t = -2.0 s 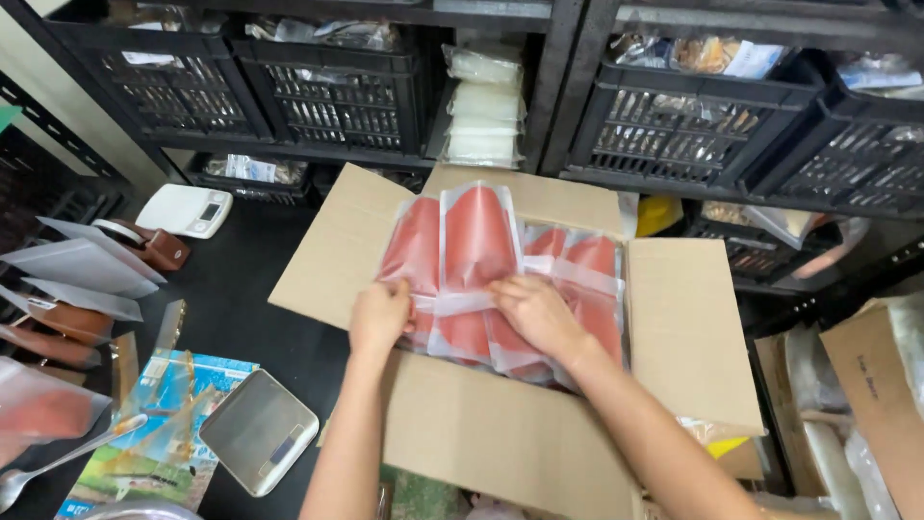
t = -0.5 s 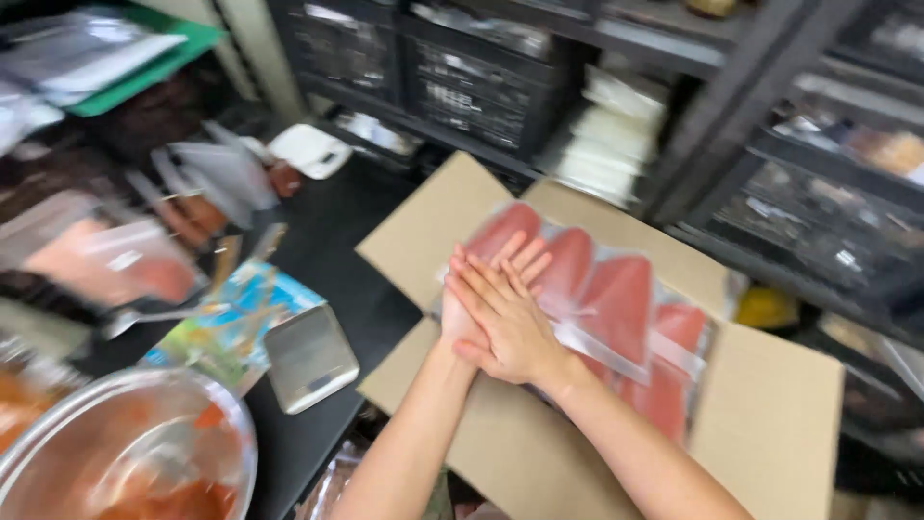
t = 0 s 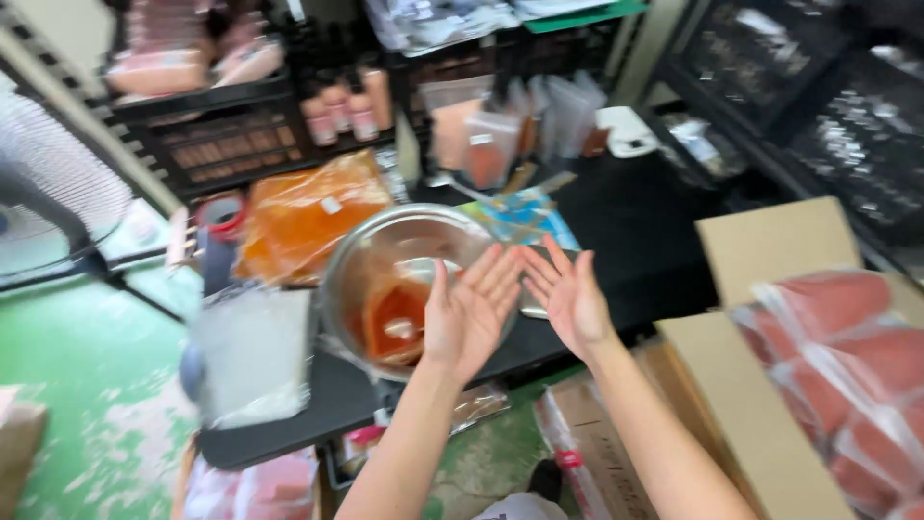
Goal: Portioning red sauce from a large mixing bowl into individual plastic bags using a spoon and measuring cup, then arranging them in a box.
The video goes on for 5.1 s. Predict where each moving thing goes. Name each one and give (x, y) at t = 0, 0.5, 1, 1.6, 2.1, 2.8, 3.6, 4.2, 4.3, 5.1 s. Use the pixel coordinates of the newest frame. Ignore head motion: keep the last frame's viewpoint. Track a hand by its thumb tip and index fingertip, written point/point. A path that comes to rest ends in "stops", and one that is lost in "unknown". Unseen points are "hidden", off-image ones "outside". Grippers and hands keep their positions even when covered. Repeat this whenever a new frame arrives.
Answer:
translucent stand-up zip pouch: hidden (206, 323) (226, 325) (232, 325) (264, 367) (215, 397) (179, 437) (182, 441) (183, 413) (218, 392)
left hand: (436, 258)/(501, 245) (214, 339)/(220, 364) (235, 355)/(221, 344) (233, 350)/(235, 346) (297, 396)/(297, 392) (257, 405)/(253, 411) (183, 444)/(186, 440) (153, 418)/(151, 421) (176, 406)/(174, 408) (156, 454)/(166, 449)
right hand: (591, 250)/(544, 235) (281, 346)/(269, 341) (307, 373)/(303, 371) (298, 370)/(294, 370) (273, 393)/(277, 403) (249, 400)/(243, 422) (187, 432)/(188, 443) (186, 416)/(185, 414) (204, 416)/(204, 419) (245, 374)/(234, 350)

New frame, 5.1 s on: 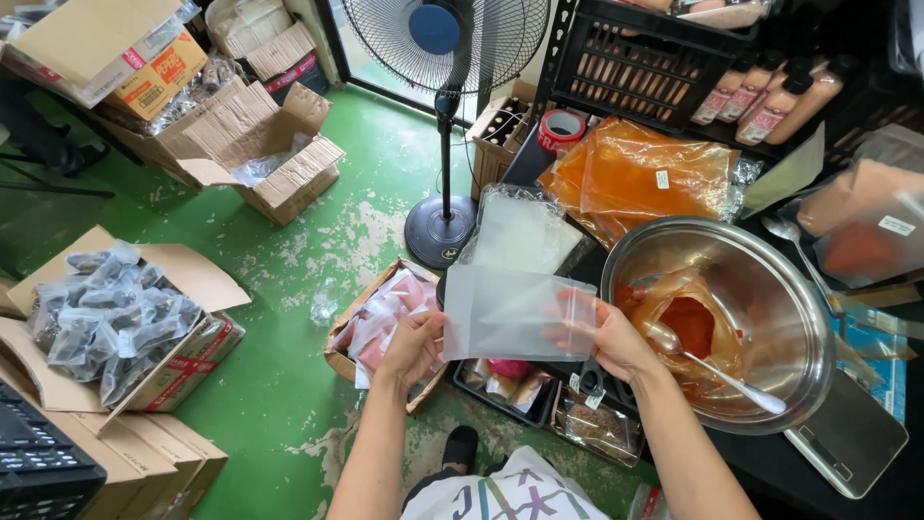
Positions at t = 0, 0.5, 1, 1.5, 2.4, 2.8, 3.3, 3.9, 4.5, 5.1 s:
translucent stand-up zip pouch: (517, 313) (518, 326) (516, 337) (512, 345) (522, 371) (552, 386) (612, 367) (614, 349) (607, 355) (574, 369)
powder-stained plastic funnel: hidden hidden hidden hidden hidden hidden (710, 309) (740, 274) (671, 319) (601, 322)
long metal spoon: (712, 370) (712, 370) (712, 370) (712, 370) (712, 370) (701, 367) (695, 367) (695, 367) (696, 359) (697, 348)
left hand: (441, 317)/(447, 317) (451, 329)/(459, 326) (449, 335)/(463, 339) (443, 338)/(435, 321) (567, 432)/(597, 353) (563, 371)/(569, 338) (640, 363)/(626, 308) (639, 363)/(606, 292) (631, 378)/(601, 295) (602, 376)/(568, 308)
right hand: (561, 323)/(556, 295) (560, 334)/(554, 306) (559, 343)/(552, 314) (557, 351)/(551, 324) (563, 392)/(566, 367) (769, 409)/(766, 403) (736, 336)/(730, 333) (754, 302)/(748, 294) (703, 356)/(697, 348) (725, 380)/(711, 367)

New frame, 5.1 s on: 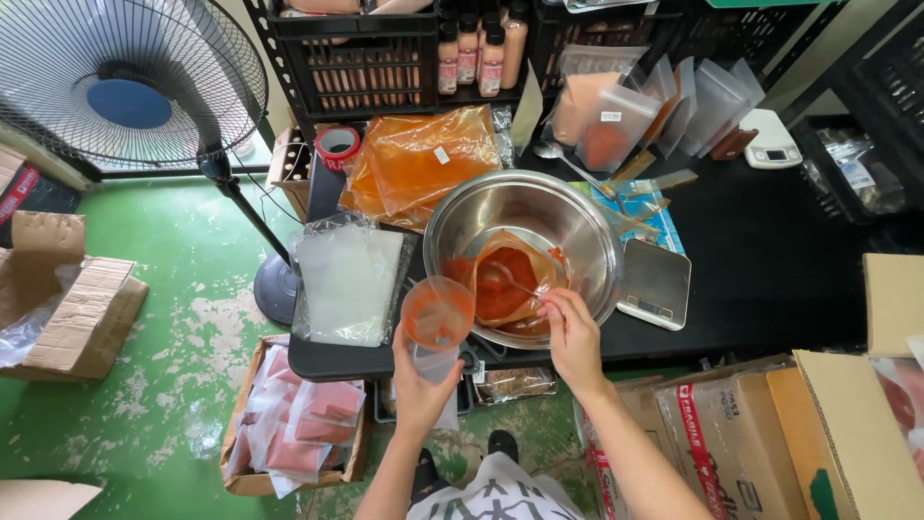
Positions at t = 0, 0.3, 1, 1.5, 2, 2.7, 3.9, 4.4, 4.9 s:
translucent stand-up zip pouch: (436, 368) (428, 374) (432, 371) (449, 357) (437, 346) (428, 355) (445, 337) (436, 345) (431, 345)
powder-stained plastic funnel: (437, 313) (427, 318) (437, 317) (464, 309) (457, 301) (438, 305) (465, 290) (444, 302) (432, 300)
long metal spoon: (523, 289) (540, 292) (534, 308) (532, 310) (482, 331) (525, 313) (517, 297) (475, 324) (540, 278)
left hand: (460, 360)/(404, 317) (449, 364)/(392, 324) (454, 365)/(402, 323) (475, 358)/(427, 312) (465, 338)/(420, 302) (452, 352)/(397, 313) (468, 342)/(421, 296) (460, 339)/(407, 300) (453, 338)/(397, 296)
right hand: (550, 306)/(539, 299) (554, 319)/(548, 309) (594, 326)/(577, 324) (605, 325)/(583, 325) (522, 376)/(511, 366) (544, 321)/(536, 327) (584, 303)/(563, 311) (512, 360)/(501, 354) (559, 295)/(552, 297)

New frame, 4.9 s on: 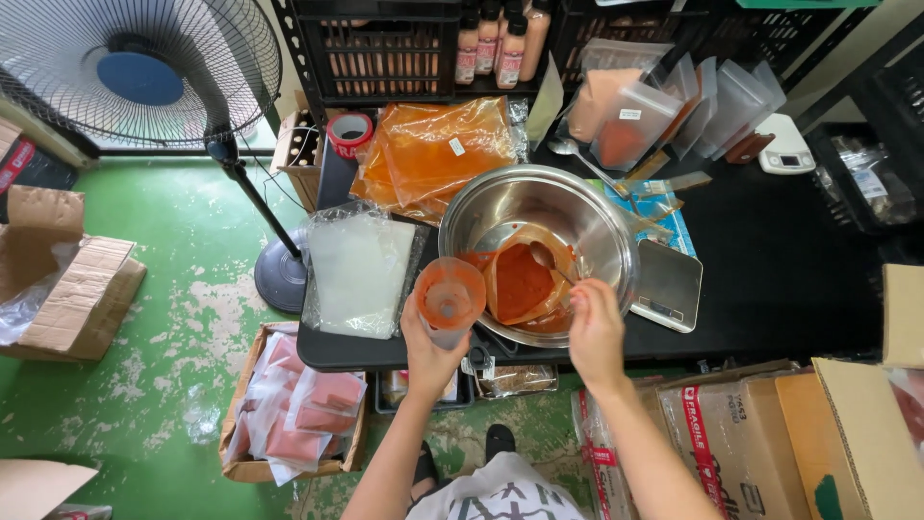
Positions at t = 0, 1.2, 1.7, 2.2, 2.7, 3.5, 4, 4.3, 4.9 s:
powder-stained plastic funnel: (449, 293) (461, 290) stops
long metal spoon: (560, 274) (581, 294) (514, 310) (499, 326) (563, 281) (550, 302) (572, 285) (516, 307) (537, 297)
right hand: (580, 293)/(572, 294) (656, 313)/(641, 311) (562, 334)/(543, 340) (550, 367)/(532, 362) (601, 307)/(585, 312) (607, 321)/(592, 318) (648, 303)/(632, 302) (566, 327)/(545, 330) (586, 342)/(571, 338)

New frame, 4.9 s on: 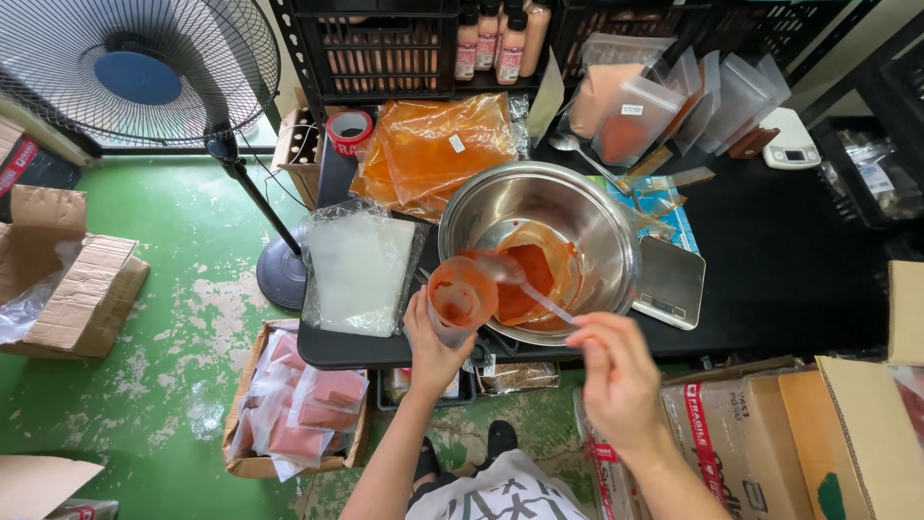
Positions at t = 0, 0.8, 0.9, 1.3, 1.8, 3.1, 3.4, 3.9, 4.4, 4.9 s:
powder-stained plastic funnel: (462, 292) (460, 292) (461, 291) (463, 289) (462, 292) (444, 281) (445, 283) (454, 287) (463, 289) (461, 291)
long metal spoon: (537, 296) (548, 307) (555, 305) (576, 291) (511, 306) (552, 284) (534, 306) (567, 299) (512, 308) (496, 316)
right hand: (586, 341)/(571, 337) (602, 324)/(587, 320) (614, 324)/(599, 320) (652, 312)/(636, 308) (554, 339)/(537, 340) (573, 298)/(563, 300) (569, 314)/(555, 321) (637, 323)/(620, 317) (561, 331)/(543, 330) (545, 355)/(528, 350)

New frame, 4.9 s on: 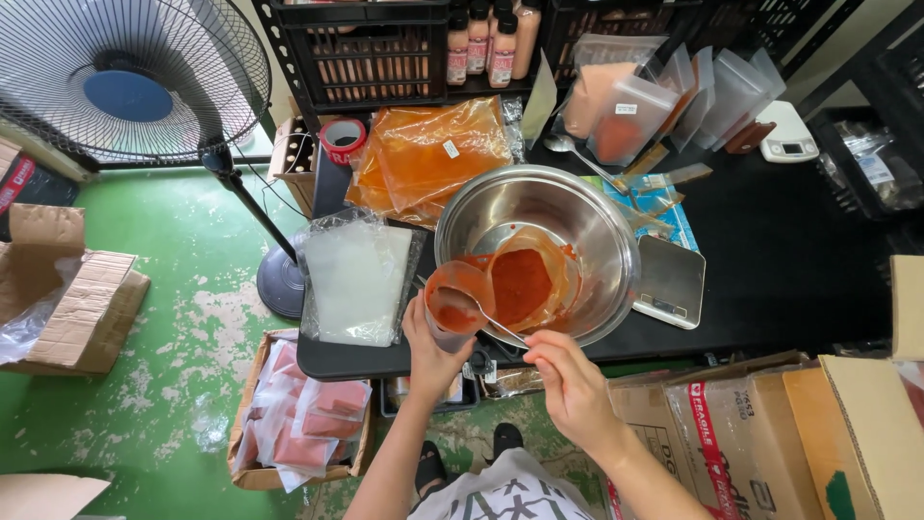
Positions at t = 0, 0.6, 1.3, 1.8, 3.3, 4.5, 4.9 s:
translucent stand-up zip pouch: (450, 339) (429, 327) (451, 361) (567, 408) (710, 251) (703, 254) (694, 244)
powder-stained plastic funnel: (459, 296) (392, 271) (438, 295) (611, 348) (770, 190) (767, 194) (708, 137)
long metal spoon: (494, 324) (538, 304) (567, 303) (736, 310) (871, 231) (865, 212) (716, 278)
left hand: (474, 338)/(422, 293) (430, 316)/(394, 282) (458, 354)/(441, 310) (603, 396)/(604, 348) (775, 236)/(763, 136) (766, 236)/(750, 144) (713, 184)/(690, 83)
right hand: (544, 361)/(527, 357) (549, 316)/(542, 318) (635, 326)/(619, 324) (845, 349)/(819, 350) outside outside/(899, 245) (816, 296)/(799, 293)

